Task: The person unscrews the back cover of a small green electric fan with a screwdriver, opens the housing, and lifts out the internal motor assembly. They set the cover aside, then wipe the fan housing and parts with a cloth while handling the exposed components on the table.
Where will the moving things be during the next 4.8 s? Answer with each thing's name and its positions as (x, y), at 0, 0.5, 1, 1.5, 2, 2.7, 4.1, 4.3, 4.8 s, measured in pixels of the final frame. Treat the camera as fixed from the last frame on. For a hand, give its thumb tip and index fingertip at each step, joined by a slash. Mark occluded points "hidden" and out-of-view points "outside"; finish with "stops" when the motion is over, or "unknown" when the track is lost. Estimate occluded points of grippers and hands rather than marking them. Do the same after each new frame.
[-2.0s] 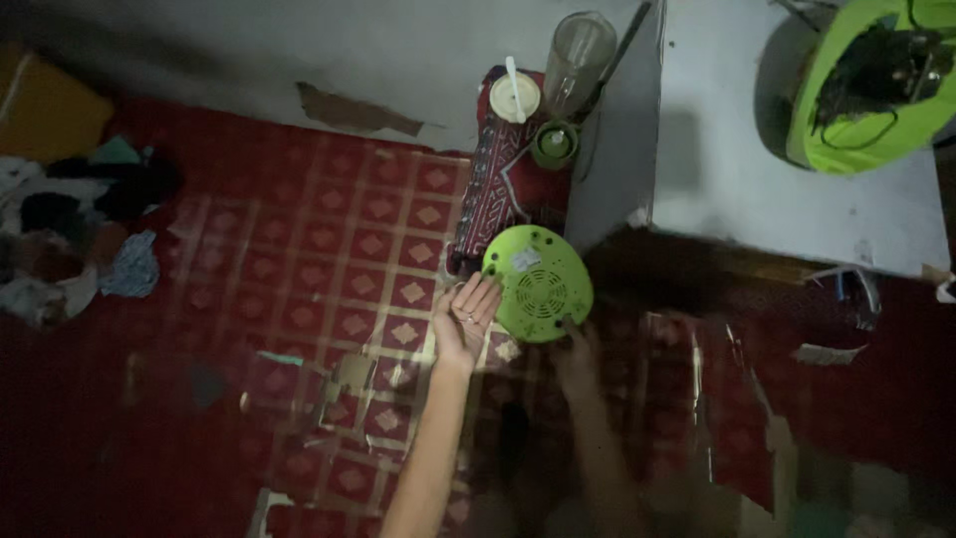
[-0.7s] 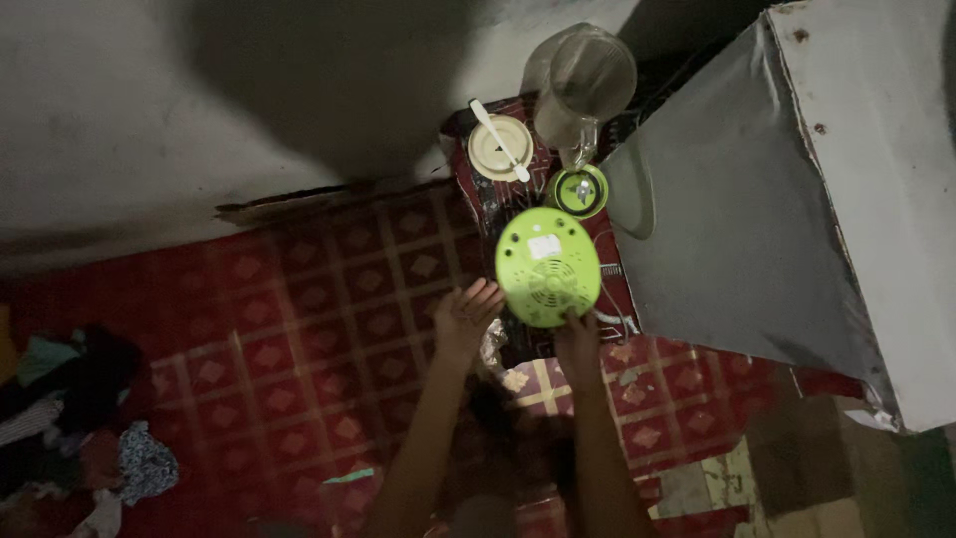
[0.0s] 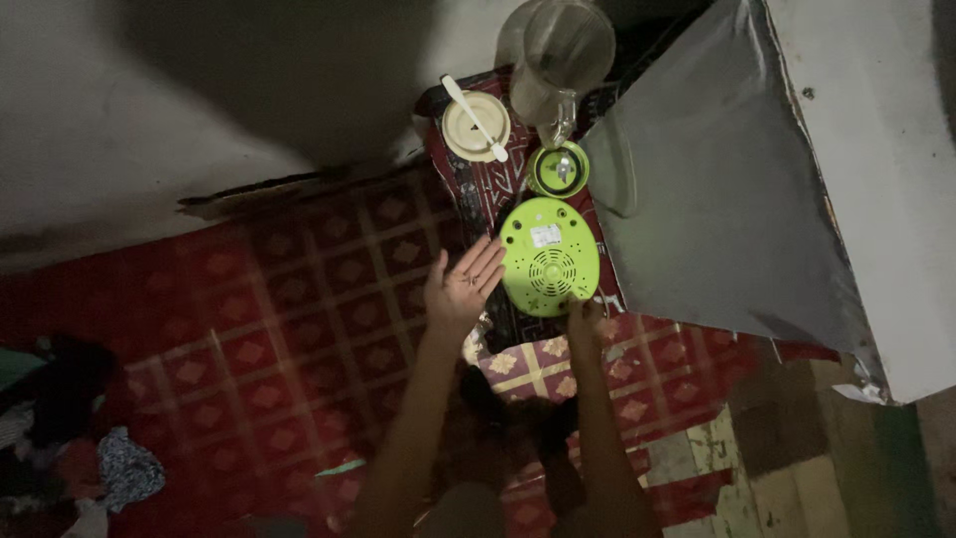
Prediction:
small screws: (471, 279) (487, 274) (456, 265) (451, 254) (452, 245) (475, 227) hidden hidden hidden
left hand: (442, 244)/(492, 233) (463, 239)/(509, 229) (449, 231)/(476, 221) (444, 220)/(470, 211) (448, 211)/(471, 203) (480, 196)/(497, 180) (469, 208)/(490, 200) (452, 216)/(458, 209) (500, 223)/(490, 207)
right hand: (571, 287)/(575, 284) (567, 292)/(569, 281) (489, 203)/(496, 187) (483, 183)/(486, 175) (496, 193)/(499, 173) (487, 231)/(489, 213) (505, 232)/(502, 222) (522, 203)/(516, 190) (518, 195)/(508, 177)

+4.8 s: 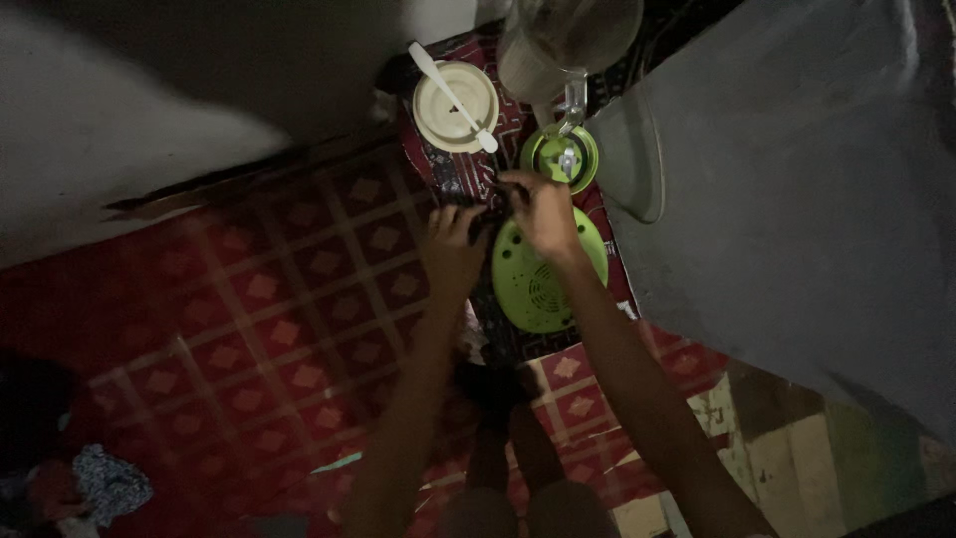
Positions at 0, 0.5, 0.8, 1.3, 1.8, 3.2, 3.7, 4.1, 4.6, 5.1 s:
left hand: (492, 224)/(480, 206) (499, 222)/(494, 205) (500, 205)/(492, 198) (488, 210)/(481, 190) (479, 266)/(476, 246) outside/(725, 526) outside outside/(895, 528) outside outside
right hand: (513, 189)/(501, 169) (550, 220)/(545, 211) (553, 219)/(549, 210) (549, 222)/(547, 210) (544, 266)/(541, 245) (765, 525)/(761, 493) outside outside outside outside

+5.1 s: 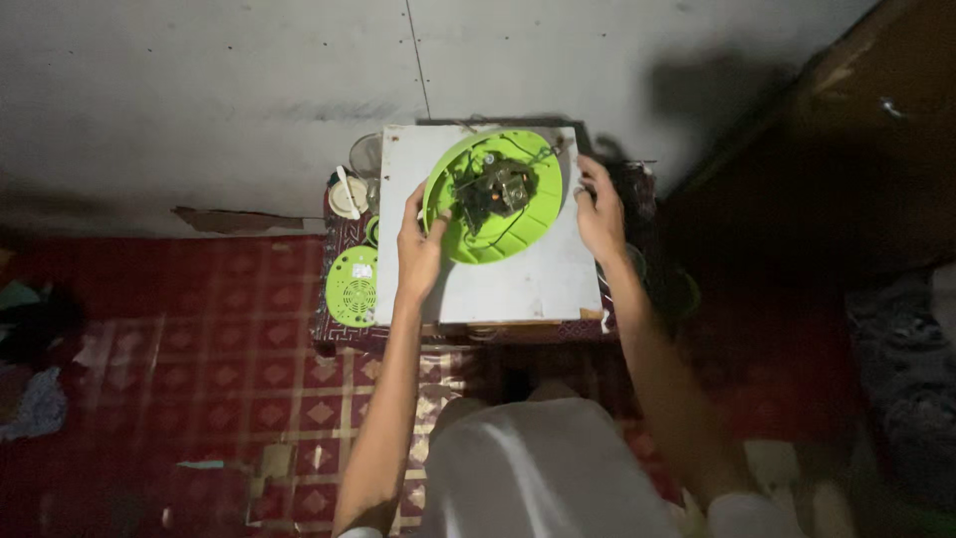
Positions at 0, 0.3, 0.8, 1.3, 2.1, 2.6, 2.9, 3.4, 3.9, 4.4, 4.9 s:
green motor housing: (493, 196) (491, 196) (487, 194) (489, 193) (489, 191) (492, 190) (492, 189) (489, 190) (473, 196) stops
grey power cord: (553, 149) (549, 154) (534, 91) (411, 53) (470, 118) (466, 111) (449, 123) (424, 113) (404, 123) (431, 124) (431, 124)
left hand: (444, 215)/(428, 184) (431, 202)/(432, 188) (425, 195)/(426, 184) (427, 190)/(431, 181) (439, 187)/(426, 159) (434, 166)/(429, 158) (420, 174)/(417, 169) (404, 171)/(412, 164) (385, 178)/(395, 185) (400, 169)/(411, 170) (448, 252)/(410, 220)
right hand: (576, 189)/(579, 156) (551, 171)/(546, 143) (568, 75)/(558, 67) (386, 14)/(375, 33) (514, 109)/(515, 119) (504, 124)/(503, 119) (494, 144)/(482, 133) (520, 130)/(507, 127) (540, 177)/(525, 147) (538, 193)/(538, 146) (540, 193)/(539, 151)

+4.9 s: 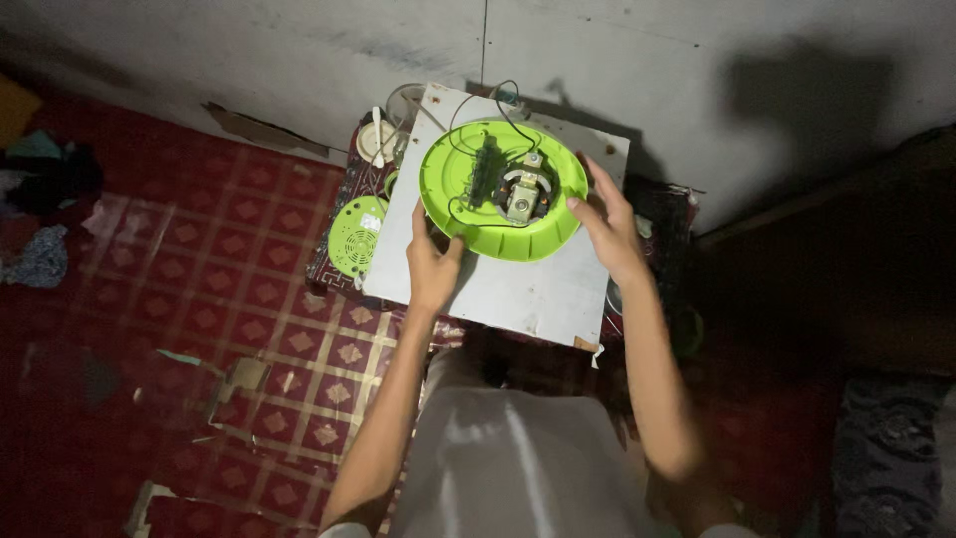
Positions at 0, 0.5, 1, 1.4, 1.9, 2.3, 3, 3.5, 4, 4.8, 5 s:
pale green and black cloth: (642, 226) (642, 226) (642, 226) (642, 226) (642, 226) (642, 226) (642, 221) (652, 217) (735, 244) (684, 333) (626, 332)
left hand: (458, 237)/(427, 193) (464, 227)/(439, 195) (452, 253)/(431, 215) (478, 316)/(490, 301) (564, 380)/(578, 370) (645, 327)/(650, 315) (644, 252)/(642, 240) (642, 250)/(635, 237) (732, 266)/(714, 226) (681, 326)/(668, 283) (617, 335)/(609, 321)
right hand: (570, 204)/(583, 159) (572, 203)/(584, 168) (633, 251)/(622, 234) (651, 363)/(640, 351) (654, 394)/(642, 382) (684, 312)/(677, 302) (638, 237)/(632, 220) (656, 222)/(655, 216) (764, 245)/(771, 228) (739, 279)/(731, 270) (676, 300)/(671, 291)

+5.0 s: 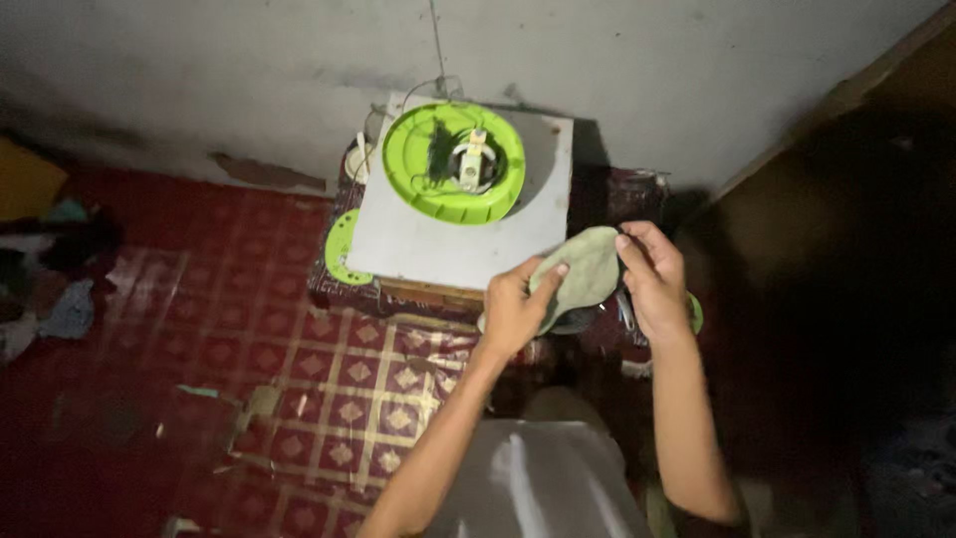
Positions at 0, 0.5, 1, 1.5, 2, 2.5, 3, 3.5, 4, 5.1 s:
pale green and black cloth: (577, 273) (523, 287) (505, 275) (482, 260) (490, 275) (485, 264) (501, 259) (501, 258) (495, 271) (506, 282)
left hand: (561, 267)/(557, 261) (509, 287)/(500, 268) (488, 273)/(480, 268) (393, 217)/(387, 192) (415, 188)/(418, 171) (412, 205)/(417, 193) (417, 202)/(418, 183) (417, 200)/(411, 176) (412, 200)/(407, 176) (404, 214)/(405, 184)
right hand: (620, 242)/(615, 236) (534, 277)/(532, 266) (535, 239)/(517, 240) (504, 249)/(501, 227) (481, 271)/(487, 259) (400, 251)/(428, 215) (431, 235)/(429, 210) (420, 228)/(429, 206) (435, 262)/(421, 225) (553, 252)/(548, 245)

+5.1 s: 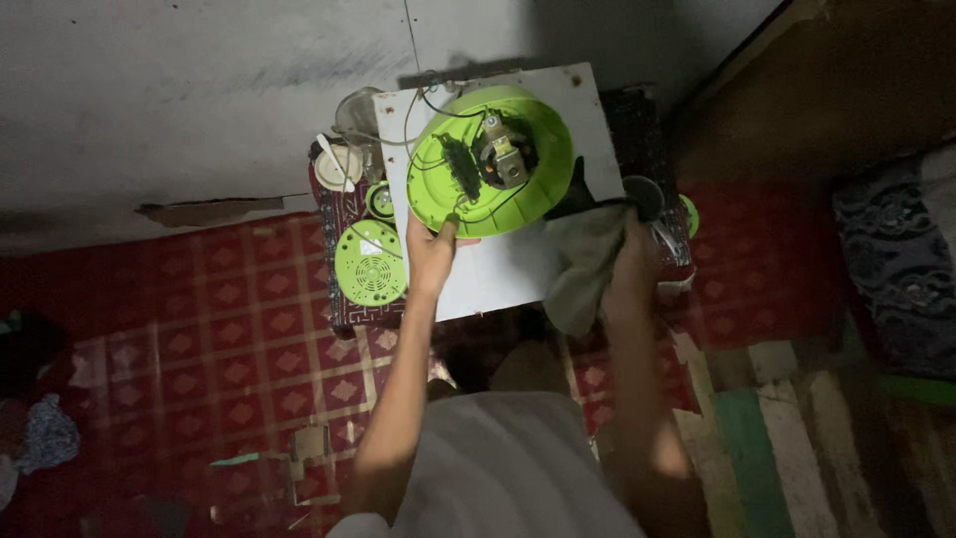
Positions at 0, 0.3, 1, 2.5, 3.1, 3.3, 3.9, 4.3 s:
green motor housing: (490, 161) (486, 159) (488, 159) (464, 141) (462, 140) (466, 141) stops
pale green and black cloth: (584, 257) (581, 254) (576, 241) (587, 238) (581, 229) stops
left hand: (450, 220)/(437, 186) (449, 226)/(454, 196) (451, 218)/(449, 192) (435, 202)/(415, 183) (444, 204)/(417, 188) (453, 206)/(379, 186) (436, 184)/(444, 158) (443, 166)/(446, 136)
right hand: (636, 212)/(618, 205) (629, 228)/(609, 216) (499, 267)/(510, 227) (480, 267)/(509, 214) (475, 233)/(494, 197) (491, 224)/(495, 201) (496, 230)/(491, 202) (496, 231)/(493, 209)

